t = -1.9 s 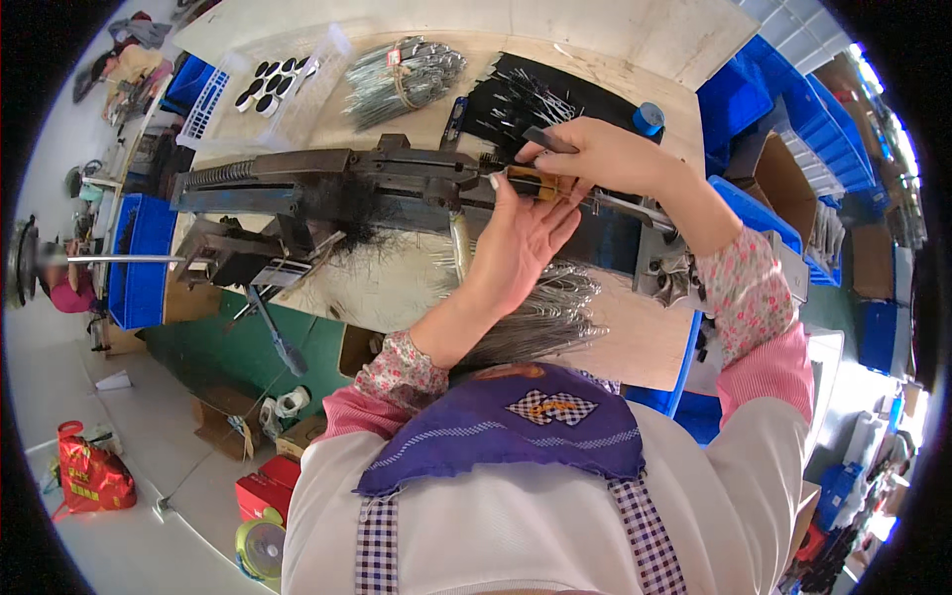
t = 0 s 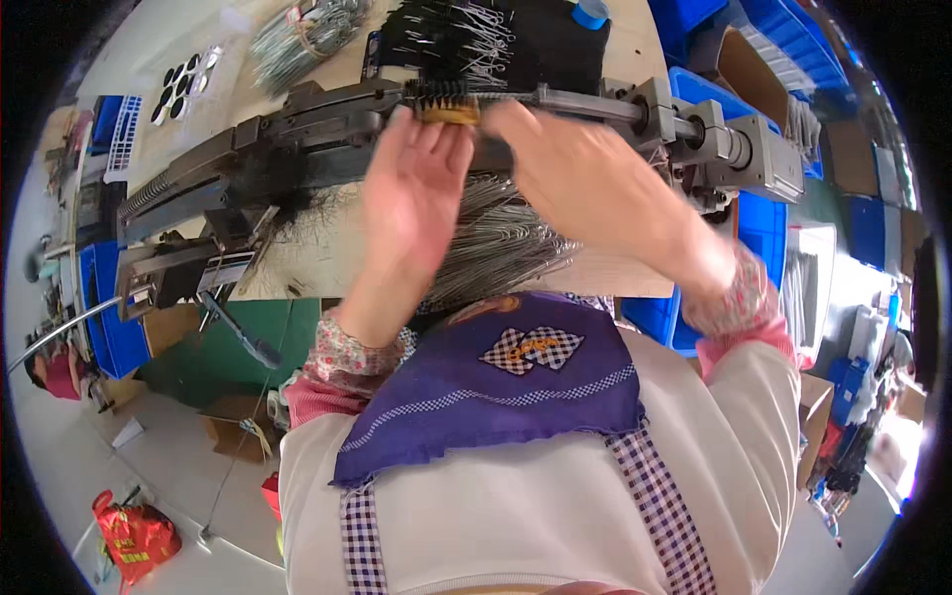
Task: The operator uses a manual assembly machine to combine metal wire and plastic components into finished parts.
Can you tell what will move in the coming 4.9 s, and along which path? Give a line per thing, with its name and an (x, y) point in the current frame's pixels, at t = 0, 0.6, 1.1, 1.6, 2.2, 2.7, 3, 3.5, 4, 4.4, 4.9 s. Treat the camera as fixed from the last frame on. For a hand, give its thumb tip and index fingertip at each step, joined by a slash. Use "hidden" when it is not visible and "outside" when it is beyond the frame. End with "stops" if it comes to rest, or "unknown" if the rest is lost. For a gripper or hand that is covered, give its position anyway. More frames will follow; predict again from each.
yellow bristle holder: (446, 112) (481, 137) (481, 137) (481, 137) (481, 137) (481, 137) (481, 137) (475, 171) (575, 205) (634, 152) (474, 101)
flat metal comb: hidden (606, 232) (637, 192) (521, 121) (482, 105) (447, 92) (432, 92) (525, 133) (614, 188) (672, 137) (487, 69)
silver clamp handle: (399, 179) (399, 179) (399, 179) (434, 164) (309, 187) (374, 145) (310, 182) (399, 183) stops
blue-handled lever: (250, 342) (222, 351) (249, 342) stops
looped metal brush wire: (469, 94) (469, 94) (469, 94) (476, 97) (466, 55) hidden hidden hidden hidden hidden hidden
looped metal brush wire: hidden hidden hidden (432, 163) (537, 128) (392, 89) (397, 88) (436, 91) stops
left hand: (388, 101)/(445, 94) (240, 355)/(200, 359) (471, 286)/(459, 228) (460, 197)/(486, 207) (539, 156)/(535, 171) (386, 137)/(391, 143) (309, 154)/(356, 173) (285, 223)/(314, 228) (276, 239)/(291, 243) (517, 103)/(530, 129) (457, 107)/(482, 125)
right hand: (510, 153)/(506, 123) (605, 233)/(598, 213) (603, 199)/(592, 173) (540, 111)/(520, 92) (510, 64)/(508, 48) (444, 98)/(436, 83) (429, 99)/(431, 90) (518, 164)/(498, 135) (592, 190)/(604, 186) (636, 130)/(640, 131) (483, 87)/(471, 79)

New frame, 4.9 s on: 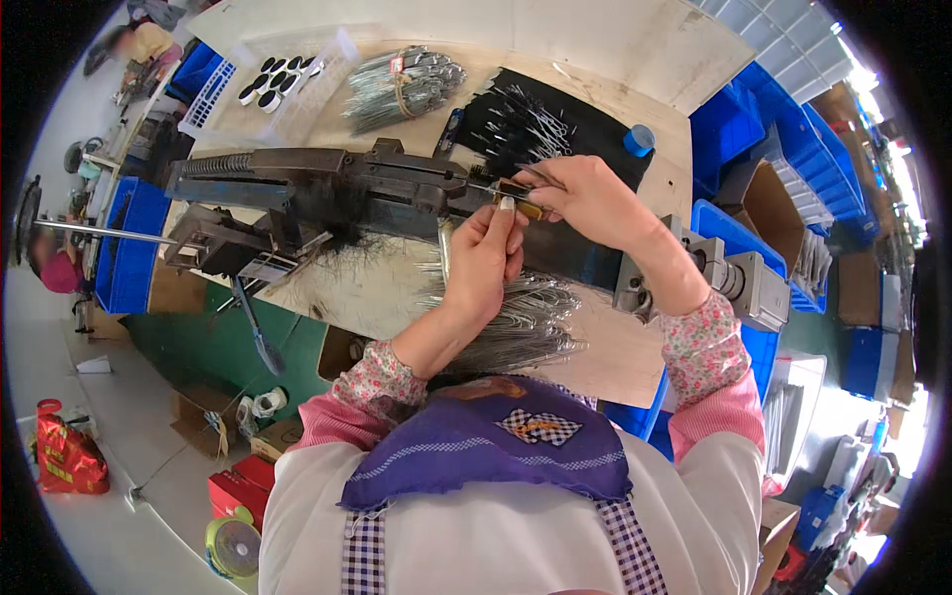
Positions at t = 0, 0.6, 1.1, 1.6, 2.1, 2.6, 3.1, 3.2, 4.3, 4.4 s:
yellow bristle holder: (524, 205) (512, 185) (500, 194) (496, 190) (502, 186) (495, 190) (495, 198) (503, 204) (515, 270) (515, 270)
flat metal comb: (538, 178) (536, 189) (533, 198) (525, 186) (519, 183) (513, 179) hidden hidden hidden hidden
left hand: (507, 205)/(523, 225) (462, 191)/(538, 210) (435, 186)/(515, 186) (427, 192)/(504, 187) (429, 188)/(508, 188) (422, 189)/(497, 196) (450, 176)/(502, 188) (461, 189)/(502, 192) (424, 333)/(409, 345) (437, 310)/(422, 318)
right hand: (532, 193)/(524, 183) (553, 218)/(520, 184) (539, 192)/(529, 185) (543, 186)/(536, 176) (534, 194)/(516, 185) (538, 205)/(532, 173) (539, 241)/(534, 207) (555, 278)/(551, 242) (485, 397)/(473, 391) (482, 398)/(468, 391)

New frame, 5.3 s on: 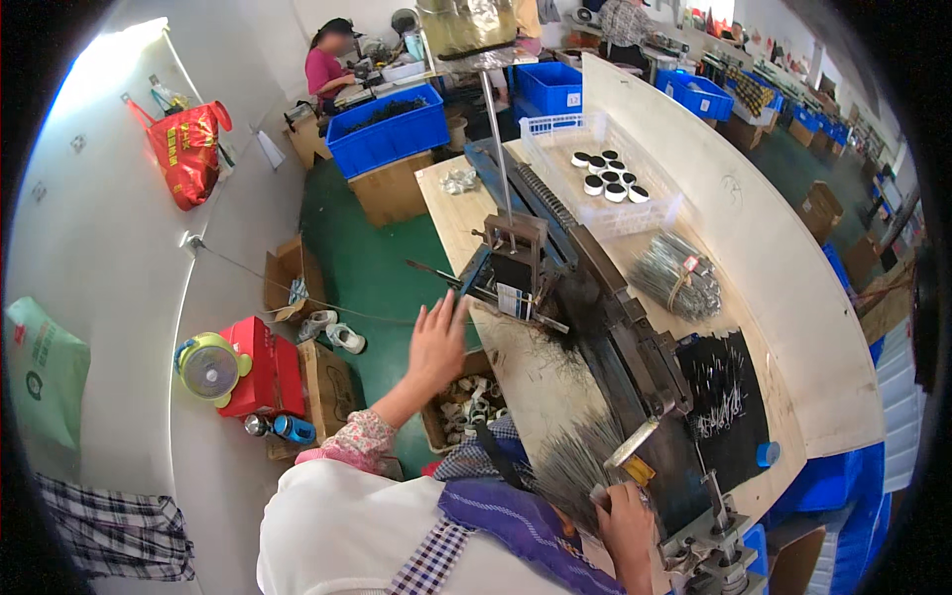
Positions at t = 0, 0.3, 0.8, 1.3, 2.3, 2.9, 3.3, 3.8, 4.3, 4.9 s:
yellow bristle holder: (640, 470) (640, 470) (640, 470) (640, 470) (640, 470) (640, 470) (641, 466) (710, 519) (727, 438) (685, 436)
flat metal comb: (601, 498) (622, 509) (665, 536) (684, 459) (700, 435) (686, 409) (657, 471) hidden hidden (718, 425)
silver clamp handle: (632, 442) (632, 442) (632, 442) (632, 442) hidden (632, 420) (631, 428) stops
blue-handled lever: (460, 292) (427, 305) (466, 337) stops
looped metal brush wire: (699, 446) (699, 446) (699, 446) (687, 431) hidden hidden hidden hidden hidden hidden
looped metal brush wire: hidden hidden (647, 519) (678, 399) (697, 414) (683, 399) (697, 431) stops
left hand: (462, 337)/(463, 293) (420, 329)/(406, 286) (608, 522)/(635, 509) (646, 425)/(646, 435) (660, 393)/(666, 395) (638, 437)/(636, 424) (535, 315)/(541, 339) (619, 391)/(618, 411) (687, 429)/(681, 447) (679, 422)/(685, 458)
right hand: (596, 511)/(611, 500) (608, 507)/(622, 509) (668, 513)/(684, 493) (691, 471)/(696, 457) (692, 430)/(698, 419) (677, 410)/(682, 403) (648, 470)/(662, 466) (720, 510)/(717, 520) (732, 445)/(736, 438) (699, 435)/(691, 431)

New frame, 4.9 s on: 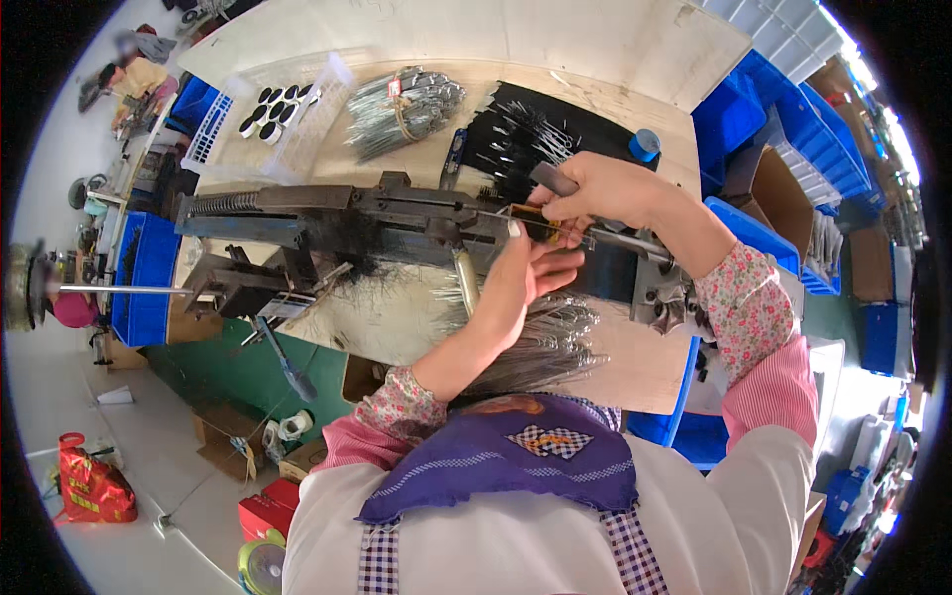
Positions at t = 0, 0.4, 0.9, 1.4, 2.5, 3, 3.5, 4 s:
yellow bristle holder: (533, 223) (528, 210) (510, 215) stops
flat metal comb: (553, 180) (545, 193) (533, 212) (526, 191) (561, 216) (551, 188) (594, 135) (535, 193)
left hand: (510, 220)/(560, 236) (473, 216)/(559, 218) (447, 210)/(526, 206) (440, 219)/(522, 208) (439, 225)/(515, 217) (445, 223)/(514, 208) (444, 217)/(516, 203) (447, 225)/(512, 216)
right hand: (544, 209)/(537, 210) (570, 239)/(543, 194) (546, 210)/(533, 203) (545, 200)/(537, 187) (579, 219)/(574, 195) (554, 186)/(567, 191) (583, 160)/(585, 142) (554, 215)/(549, 185)

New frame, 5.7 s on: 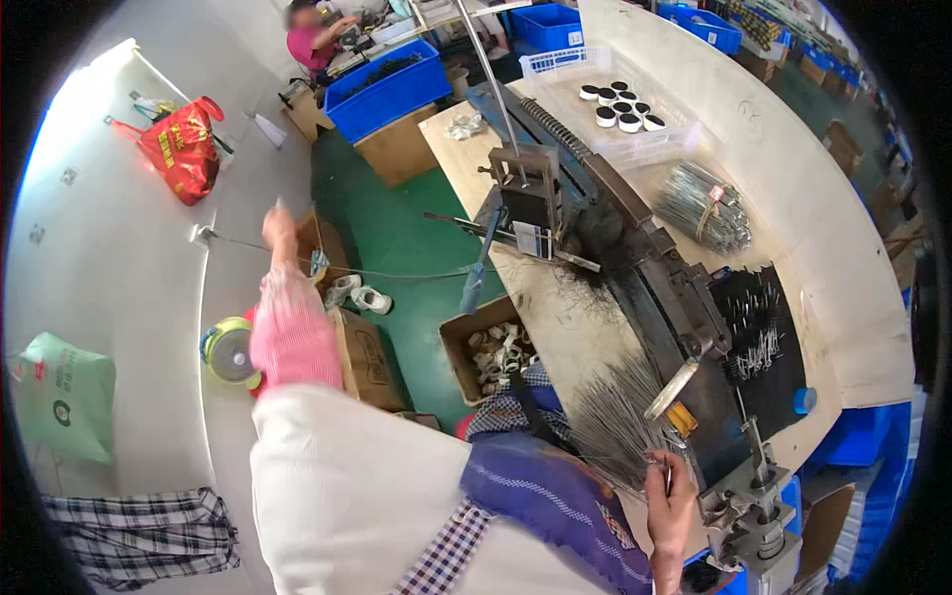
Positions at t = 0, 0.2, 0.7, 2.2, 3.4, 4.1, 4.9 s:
flat metal comb: (665, 473) (668, 475) (662, 460) (556, 369) (732, 404) (727, 406) (818, 466)
silver clamp handle: (672, 388) (672, 388) (672, 388) (672, 388) hidden (661, 321) (656, 346)
looped metal brush wire: (736, 390) (736, 390) (736, 390) (736, 390) hidden (751, 367) hidden
looped metal brush wire: hidden hidden hidden (772, 589) hidden hidden (740, 451)
left hand: (280, 205)/(288, 213) (332, 243)/(341, 257) (498, 297)/(479, 264) outside (675, 337)/(678, 346) (626, 342)/(640, 335) (719, 434)/(700, 427)
right hand: (650, 473)/(652, 460) (658, 467)/(666, 457) (654, 457)/(666, 460) (582, 389)/(566, 387) (741, 419)/(742, 400) (734, 422)/(739, 413) (807, 447)/(808, 442)

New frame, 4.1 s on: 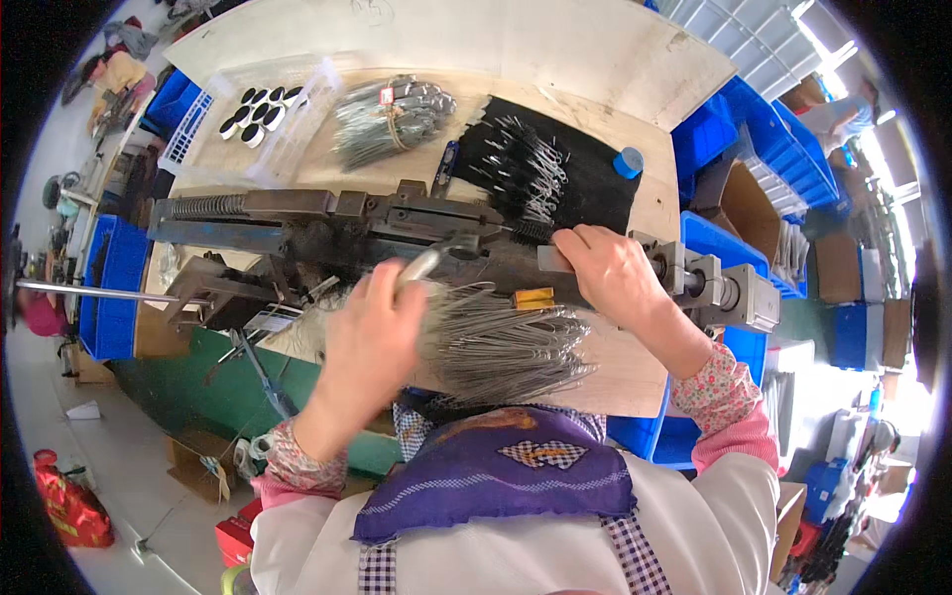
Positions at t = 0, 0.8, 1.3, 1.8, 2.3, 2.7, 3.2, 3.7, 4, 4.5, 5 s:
yellow bristle holder: (533, 299) (533, 299) (533, 299) (533, 299) (533, 299) (529, 305) (540, 307) (551, 306) (558, 305) (601, 318) (572, 203)
flat metal comb: (553, 259) (696, 216) (537, 229) (506, 228) (527, 265) (539, 287) (550, 290) (561, 293) (568, 295) (628, 305) (589, 179)
silver clamp handle: (418, 268) (437, 291) (437, 291) (394, 296) (459, 304) stops
looped metal brush wire: hidden (607, 278) (520, 232) (479, 230) (508, 240) (533, 249) stops
left hand: (410, 318)/(414, 300) (572, 285)/(551, 295) (490, 228)/(490, 220) (417, 275)/(441, 288) (407, 311)/(405, 315) (310, 301)/(333, 306) (314, 294)/(328, 297) (494, 276)/(509, 311) (545, 254)/(554, 282) (551, 235)/(559, 258) (522, 220)/(538, 243)
right hand: (575, 262)/(570, 254) (668, 215)/(663, 208) (528, 250)/(534, 233) (491, 236)/(499, 223) (533, 294)/(513, 275) (532, 293)/(537, 282) (549, 304)/(547, 297) (558, 282)/(562, 262) (566, 297)/(575, 287) (606, 304)/(609, 298) (589, 193)/(574, 180)

